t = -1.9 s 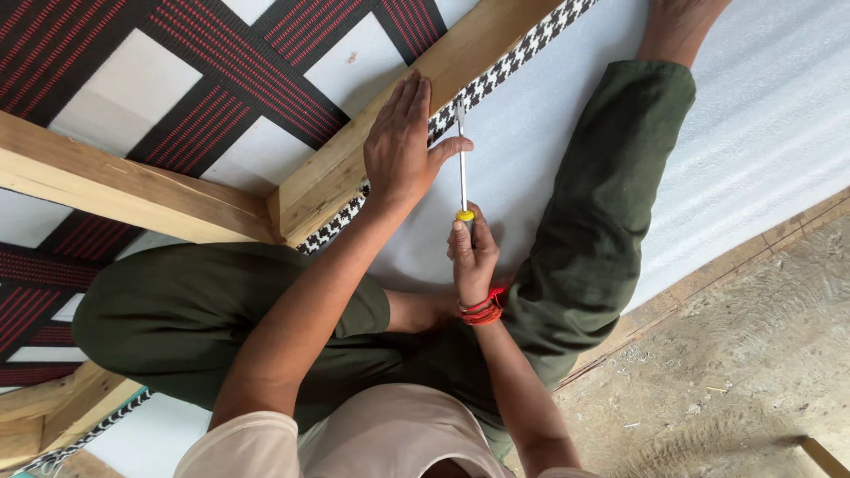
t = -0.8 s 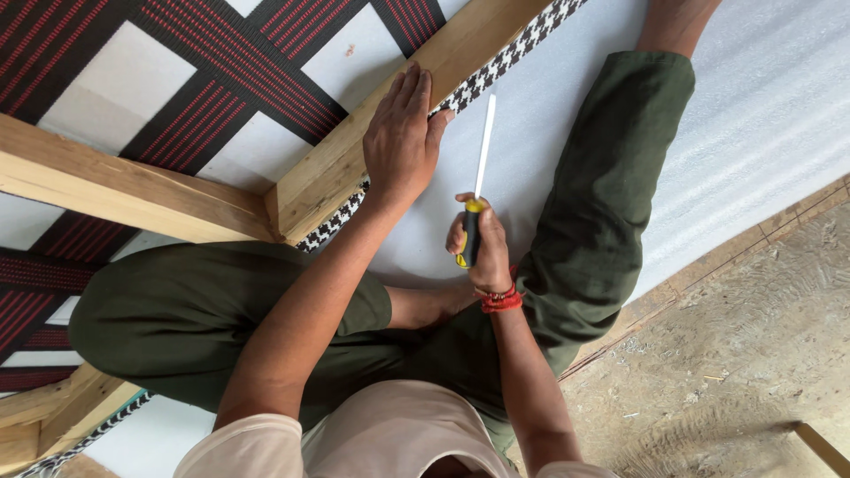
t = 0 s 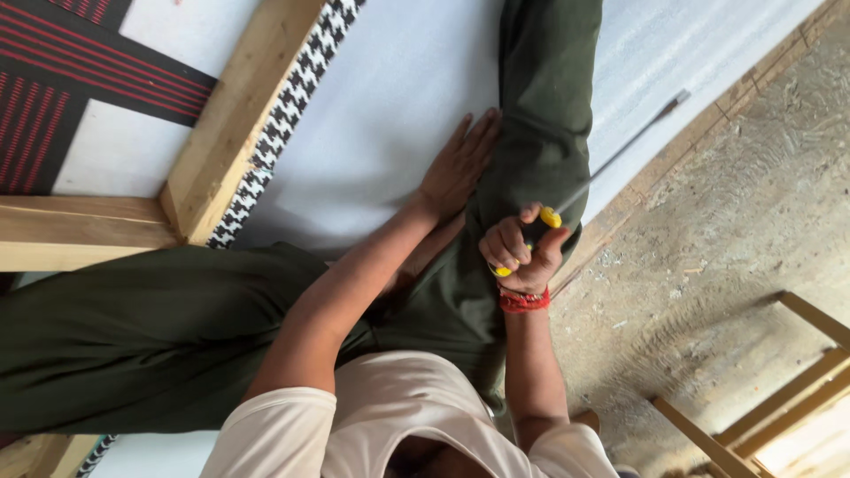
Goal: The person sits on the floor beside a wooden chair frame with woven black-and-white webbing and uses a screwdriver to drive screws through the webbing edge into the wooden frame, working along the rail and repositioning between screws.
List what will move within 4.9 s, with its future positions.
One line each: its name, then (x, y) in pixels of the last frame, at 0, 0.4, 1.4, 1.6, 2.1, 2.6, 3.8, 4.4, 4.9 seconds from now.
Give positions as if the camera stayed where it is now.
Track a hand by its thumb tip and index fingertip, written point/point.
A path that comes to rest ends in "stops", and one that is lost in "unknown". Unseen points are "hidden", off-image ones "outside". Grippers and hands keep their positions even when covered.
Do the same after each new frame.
screwdriver-like staple lifter with yellow and black handle: (568, 200) (583, 232) (580, 224) (565, 208) (460, 140) (415, 136) (413, 147) (407, 120) (417, 112)
left hand: (490, 170)/(498, 123) (484, 204)/(496, 159) (477, 167)/(474, 160) (511, 141)/(506, 133) (386, 38)/outside (346, 53)/(335, 49) (347, 48)/(331, 56) (329, 27)/(321, 37) outside
right hand: (571, 235)/(527, 224) (591, 273)/(536, 253) (583, 250)/(545, 244) (567, 231)/(528, 233) (452, 184)/(448, 155) (421, 174)/(424, 157) (425, 180)/(423, 160) (412, 152)/(414, 131) (417, 137)/(422, 119)

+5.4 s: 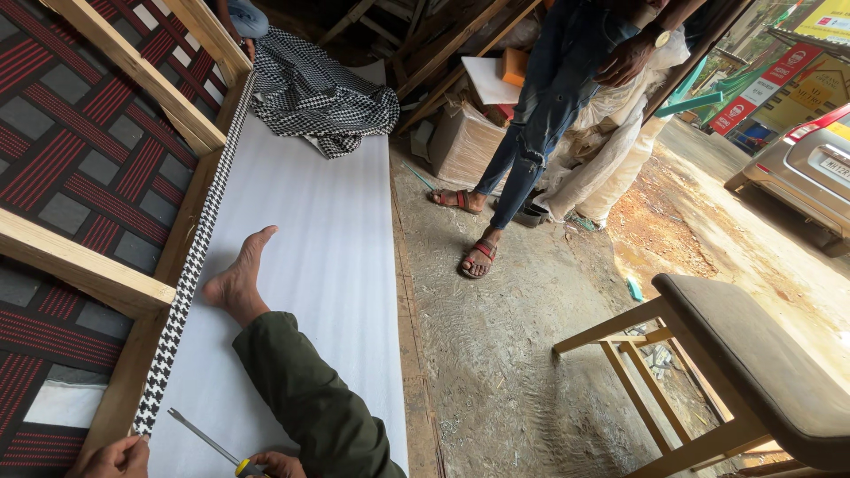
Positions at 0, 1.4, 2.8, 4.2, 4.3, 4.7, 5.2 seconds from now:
left hand: (153, 419)/(142, 424) (135, 443)/(125, 456) (145, 434)/(131, 441) (140, 451)/(133, 449) (142, 453)/(132, 448) (134, 431)/(131, 428) (145, 446)/(105, 429)

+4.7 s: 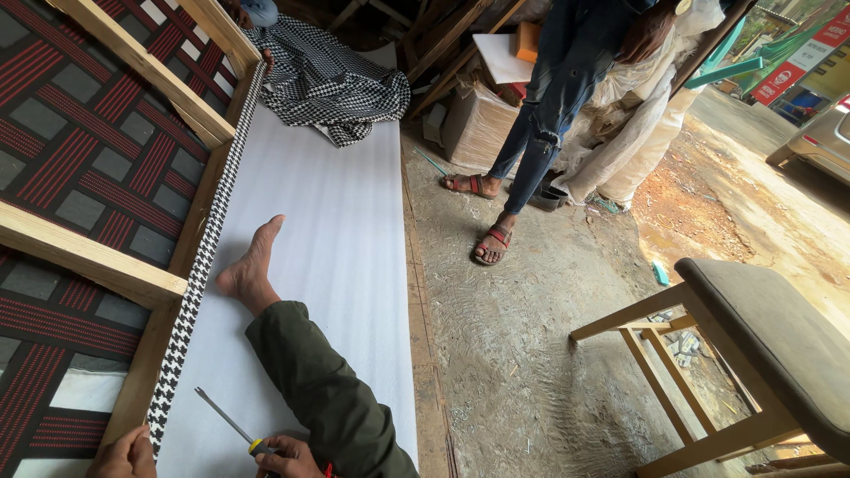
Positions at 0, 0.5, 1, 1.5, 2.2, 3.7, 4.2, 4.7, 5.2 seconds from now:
screwdriver-like staple lifter with yellow and black handle: (246, 437) (253, 430) (262, 373) (213, 336) (199, 376) (247, 433) (251, 453) stops
left hand: (153, 414)/(151, 411) (163, 428)/(127, 412) (180, 435)/(120, 428) (193, 439)/(122, 433) (191, 443)/(119, 434) (172, 443)/(158, 447) (156, 425)/(138, 422) (171, 421)/(128, 420) (200, 416)/(126, 421)
right hand: (243, 448)/(243, 437) (250, 440)/(249, 450) (233, 416)/(229, 404) (175, 383)/(177, 367) (183, 409)/(183, 389) (262, 462)/(259, 462) (274, 469)/(266, 448) stops

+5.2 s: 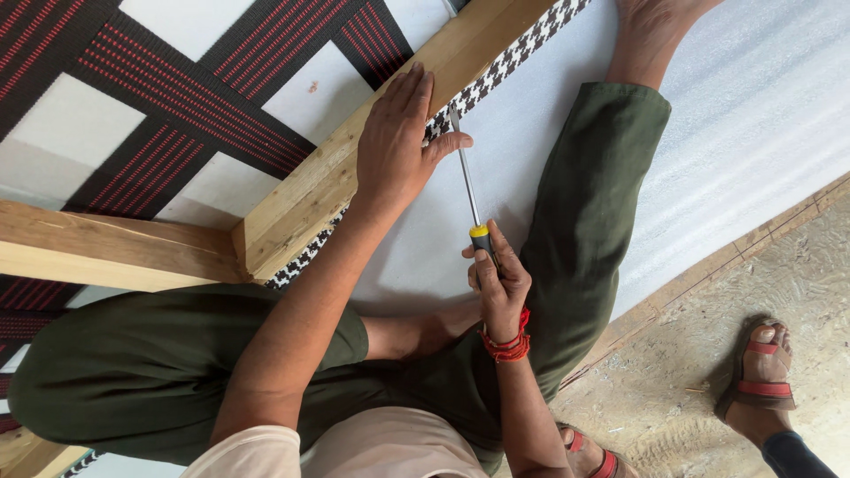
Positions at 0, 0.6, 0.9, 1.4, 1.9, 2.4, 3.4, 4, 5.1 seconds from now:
screwdriver-like staple lifter with yellow and black handle: (475, 216) (484, 221) (461, 214) (473, 212) (479, 206) (473, 216) (460, 213) (460, 198) (458, 198)
left hand: (474, 146)/(423, 75) (476, 149)/(425, 78) (467, 146)/(424, 78) (469, 145)/(425, 80) (472, 153)/(426, 83) (469, 151)/(420, 78) (474, 147)/(412, 76) (472, 145)/(411, 74) (449, 114)/(416, 72)
right hand: (480, 255)/(490, 224) (496, 264)/(500, 231) (469, 247)/(466, 222) (477, 238)/(479, 211) (483, 241)/(481, 214) (480, 249)/(482, 222) (467, 236)/(452, 222) (452, 219)/(461, 201) (466, 214)/(451, 210)

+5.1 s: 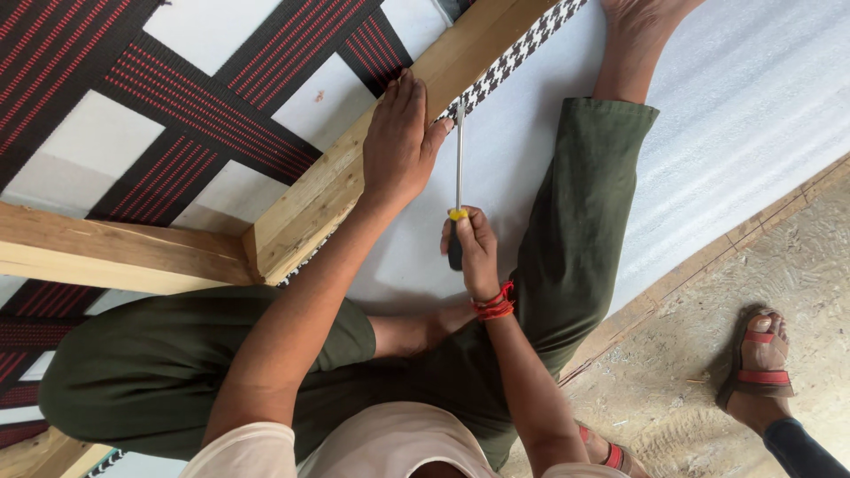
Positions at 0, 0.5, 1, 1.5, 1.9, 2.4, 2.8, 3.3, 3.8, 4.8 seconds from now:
screwdriver-like staple lifter with yellow and black handle: (458, 199) (460, 204) (468, 218) (418, 259) (412, 250) (447, 244) (456, 241) (460, 239) (531, 239) (452, 238)
left hand: (448, 120)/(416, 80) (447, 118)/(417, 79) (457, 127)/(451, 87) (550, 229)/(557, 226) (606, 405)/(649, 390) (379, 191)/(361, 168) (399, 196)/(396, 160) (412, 204)/(406, 171) (395, 233)/(385, 194) (410, 255)/(399, 222)
right hand: (466, 215)/(452, 211) (477, 210)/(442, 226) (485, 230)/(450, 233) (434, 283)/(407, 281) (429, 263)/(400, 265) (444, 280)/(443, 252) (459, 272)/(450, 253) (465, 269)/(453, 247) (458, 239)/(466, 217) (419, 208)/(429, 191)

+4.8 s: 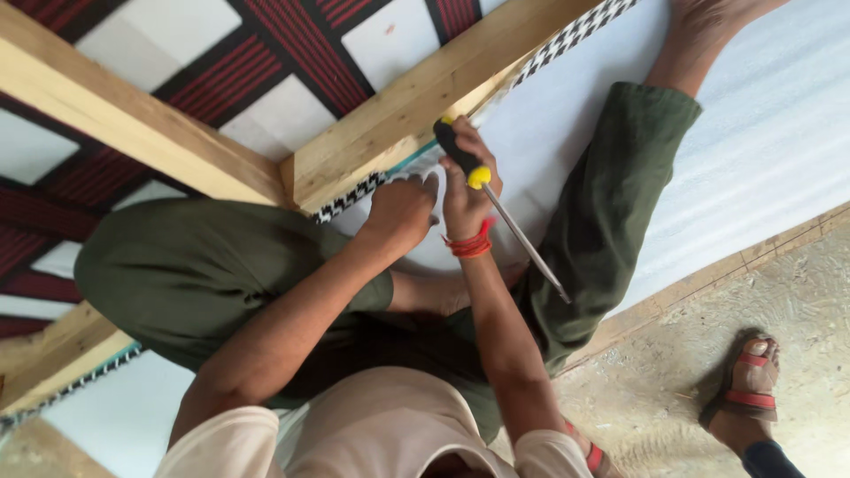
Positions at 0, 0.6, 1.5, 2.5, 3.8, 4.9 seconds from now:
screwdriver-like staple lifter with yellow and black handle: (491, 195) (524, 193) (516, 171) (550, 169) (516, 172) (499, 159)
left hand: (433, 219)/(428, 184) (509, 108)/(497, 85) (523, 76)/(509, 44) (549, 99)/(499, 19) (541, 99)/(499, 17) (536, 91)/(500, 18)
right hand: (463, 161)/(479, 143) (508, 223)/(512, 207) (509, 210)/(528, 185) (546, 208)/(566, 180) (514, 200)/(512, 179) (504, 181)/(470, 176)

